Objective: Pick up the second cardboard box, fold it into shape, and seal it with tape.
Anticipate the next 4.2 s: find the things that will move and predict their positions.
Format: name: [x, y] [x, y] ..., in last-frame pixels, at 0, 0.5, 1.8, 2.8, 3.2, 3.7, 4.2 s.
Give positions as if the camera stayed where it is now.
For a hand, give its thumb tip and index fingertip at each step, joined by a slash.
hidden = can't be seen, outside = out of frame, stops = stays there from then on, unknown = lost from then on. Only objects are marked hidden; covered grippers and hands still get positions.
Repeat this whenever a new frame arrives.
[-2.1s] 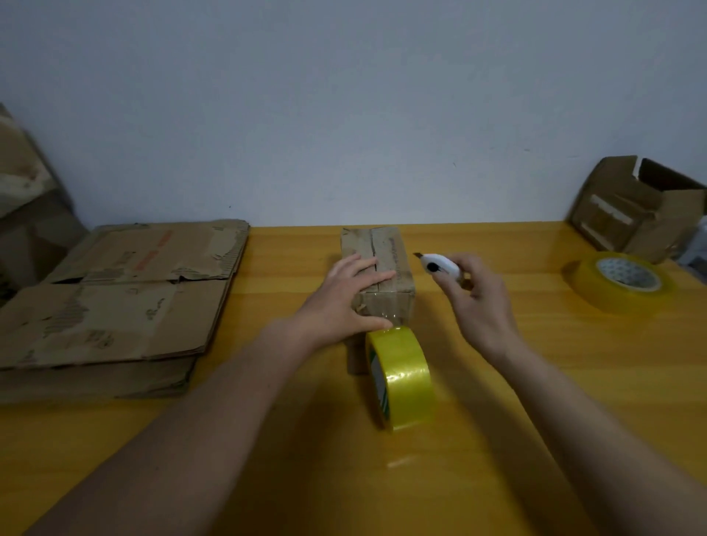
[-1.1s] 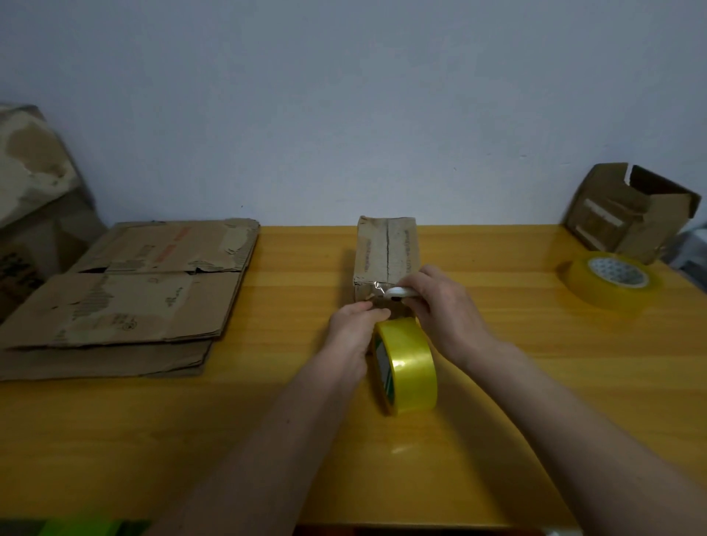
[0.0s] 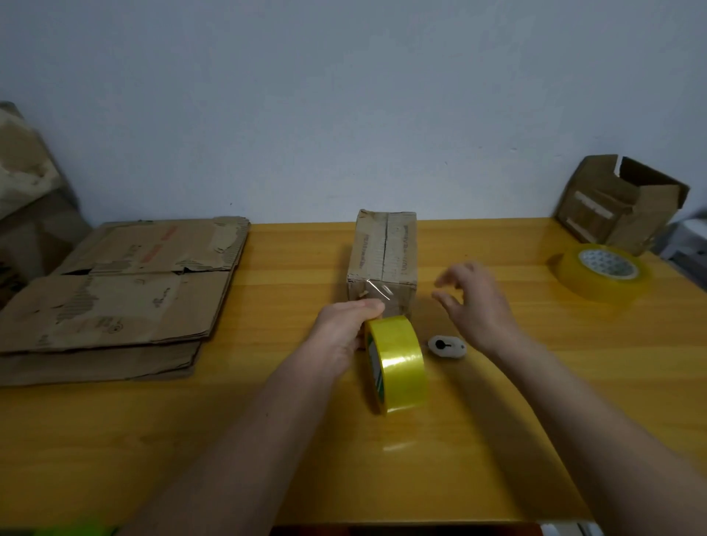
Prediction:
small cardboard box: [383, 263] [380, 264] [383, 272] [383, 272] [383, 272] [383, 272] [388, 281]
yellow tape roll with green core: [395, 364] [393, 362] [414, 383] [412, 386] [408, 385] [408, 385] hidden
left hand: [386, 312]/[385, 306] [386, 307]/[393, 306] [402, 321]/[366, 273] [398, 322]/[399, 321] [394, 316]/[396, 319] [388, 315]/[391, 319] [380, 283]/[386, 256]
right hand: [435, 291]/[435, 283] [389, 281]/[378, 264] [409, 307]/[412, 321] [406, 309]/[406, 327] [416, 308]/[428, 256] [385, 335]/[405, 295] [477, 392]/[475, 331]

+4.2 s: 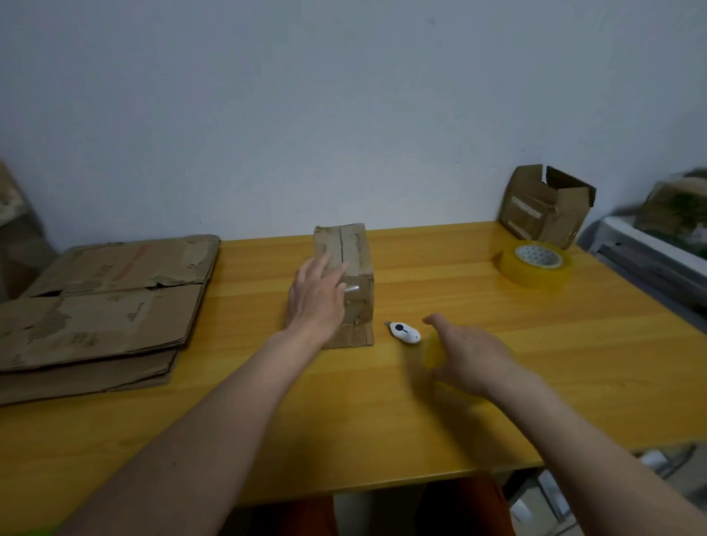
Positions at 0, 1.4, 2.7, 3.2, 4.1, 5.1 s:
small cardboard box: [346, 279] [327, 286] [335, 292] [343, 290] stops
yellow tape roll with green core: hidden [436, 330] [436, 330] [453, 338] [482, 353] [402, 351]
left hand: [340, 281]/[344, 258] [326, 301]/[325, 282] [341, 299]/[340, 286] [349, 299]/[346, 292] [406, 355]/[414, 357] [359, 326]/[376, 324]
right hand: [427, 368]/[424, 317] [335, 274]/[329, 269] [328, 240]/[330, 252] [346, 240]/[351, 242] [456, 373]/[458, 350] [426, 363]/[403, 344]

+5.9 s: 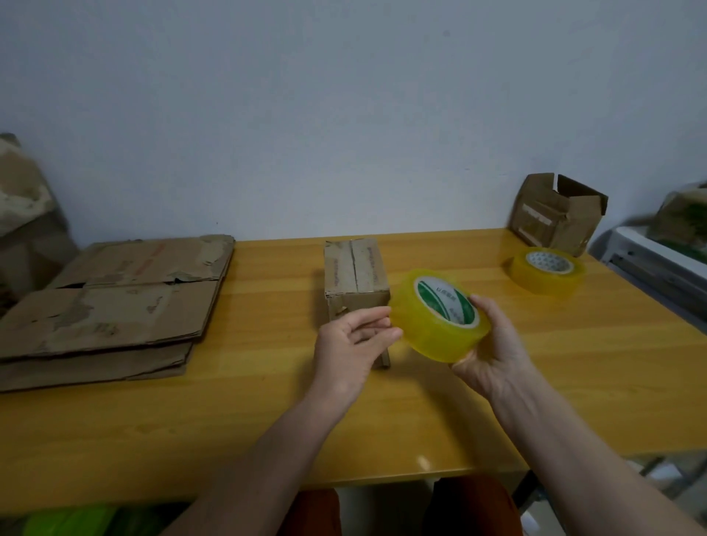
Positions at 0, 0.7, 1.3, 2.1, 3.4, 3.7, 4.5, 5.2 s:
yellow tape roll with green core: [439, 316] [433, 323] [430, 320] [409, 312] [445, 320] [444, 319] [433, 317] [418, 314]
left hand: [397, 334]/[390, 311] [395, 315]/[391, 308] [413, 322]/[415, 319] [375, 319]/[389, 320] [398, 335]/[397, 332] [390, 327]/[390, 324] [375, 333]/[384, 331] [374, 335]/[365, 316]
right hand: [458, 293]/[430, 293] [452, 303]/[425, 306] [460, 288]/[435, 299] [440, 287]/[411, 274] [470, 324]/[464, 317] [465, 318]/[455, 310] [465, 274]/[440, 291] [442, 327]/[431, 282]

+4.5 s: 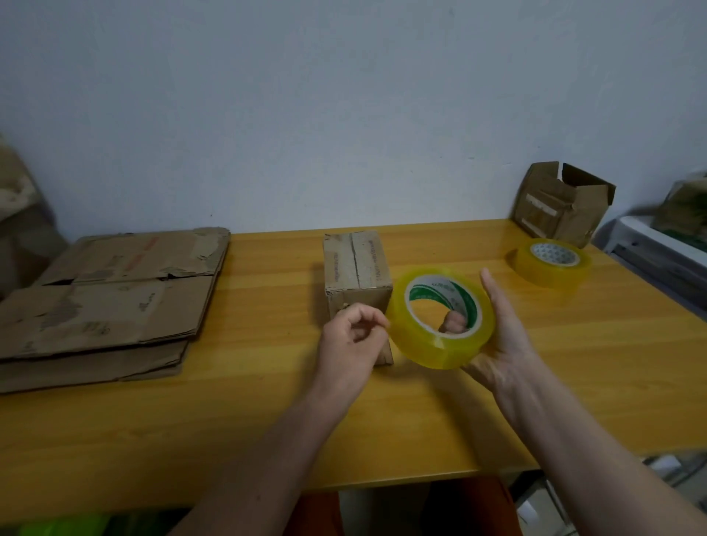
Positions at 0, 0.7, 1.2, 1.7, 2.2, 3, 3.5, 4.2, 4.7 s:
small cardboard box: [357, 283] [357, 283] [357, 283] [357, 283] [357, 283] [358, 286] [366, 272] [356, 264] [380, 266]
yellow tape roll with green core: [442, 316] [425, 311] [435, 306] [438, 303] [458, 306] [447, 303] [449, 307] [405, 342] [377, 349]
left hand: [379, 332]/[389, 330] [378, 333]/[368, 313] [376, 332]/[378, 323] [356, 313]/[351, 313] [317, 302]/[311, 301] [321, 290]/[312, 291] [397, 303]/[397, 270] [370, 271]/[345, 266] [366, 290]/[362, 258]
right hand: [474, 269]/[446, 286] [452, 326]/[438, 278] [460, 315]/[453, 271] [465, 308]/[464, 266] [490, 305]/[467, 261] [456, 299]/[444, 255] [463, 305]/[444, 256] [397, 336]/[371, 296] [391, 310]/[372, 299]

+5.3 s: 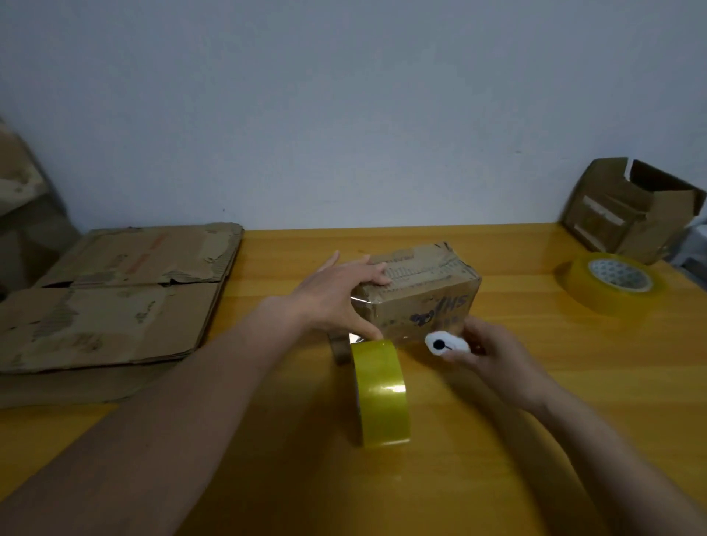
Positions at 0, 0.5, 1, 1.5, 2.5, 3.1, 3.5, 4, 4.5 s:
small cardboard box: [414, 296] [417, 291] [417, 291] [417, 291] [419, 287] [394, 303] stops
yellow tape roll with green core: [380, 392] [376, 383] [386, 382] [387, 383] [388, 391] [390, 402] [392, 402] [397, 413] [401, 415]
white mini box cutter: [446, 344] [399, 288] [392, 285] [392, 305] [435, 368] stops
left hand: [382, 339]/[390, 278] [375, 324]/[337, 314] [380, 328]/[379, 318] [379, 331]/[374, 308] [383, 333]/[373, 314] [385, 341]/[351, 320] [374, 348]/[334, 323] [377, 368]/[330, 314] [387, 364]/[380, 337]
right hand: [440, 354]/[449, 349] [387, 290]/[394, 294] [391, 290]/[391, 285] [408, 310]/[392, 293] [370, 287]/[352, 277] [398, 319]/[404, 333] [364, 333]/[364, 347] [377, 335]/[386, 351] [389, 336]/[395, 356]

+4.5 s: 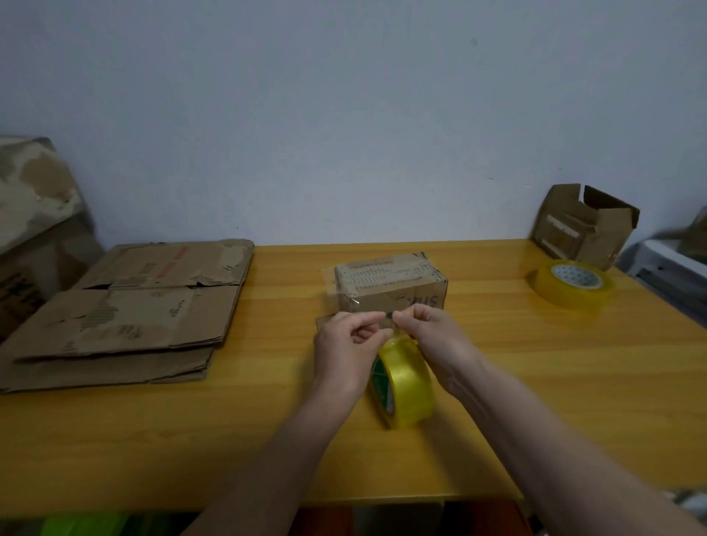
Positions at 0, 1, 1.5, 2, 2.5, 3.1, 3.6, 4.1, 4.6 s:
small cardboard box: [390, 290] [390, 290] [390, 290] [390, 290] [391, 299] [364, 303] [364, 301] [361, 296] [357, 295]
yellow tape roll with green core: [401, 381] [403, 378] [403, 380] [469, 371] [525, 357] stops
left hand: [390, 331]/[384, 312] [394, 330]/[392, 323] [395, 330]/[395, 326] [433, 312]/[416, 305] [362, 260]/[356, 277] [350, 292]/[354, 284] [366, 313]/[354, 286] [361, 308]/[355, 291] [366, 317]/[356, 286]
right hand: [390, 313]/[396, 326] [400, 313]/[397, 332] [397, 327]/[390, 322] [465, 376]/[462, 315] [412, 295]/[417, 270] [382, 279]/[373, 275] [375, 295]/[363, 287] [352, 305]/[363, 290] [375, 271]/[369, 275]

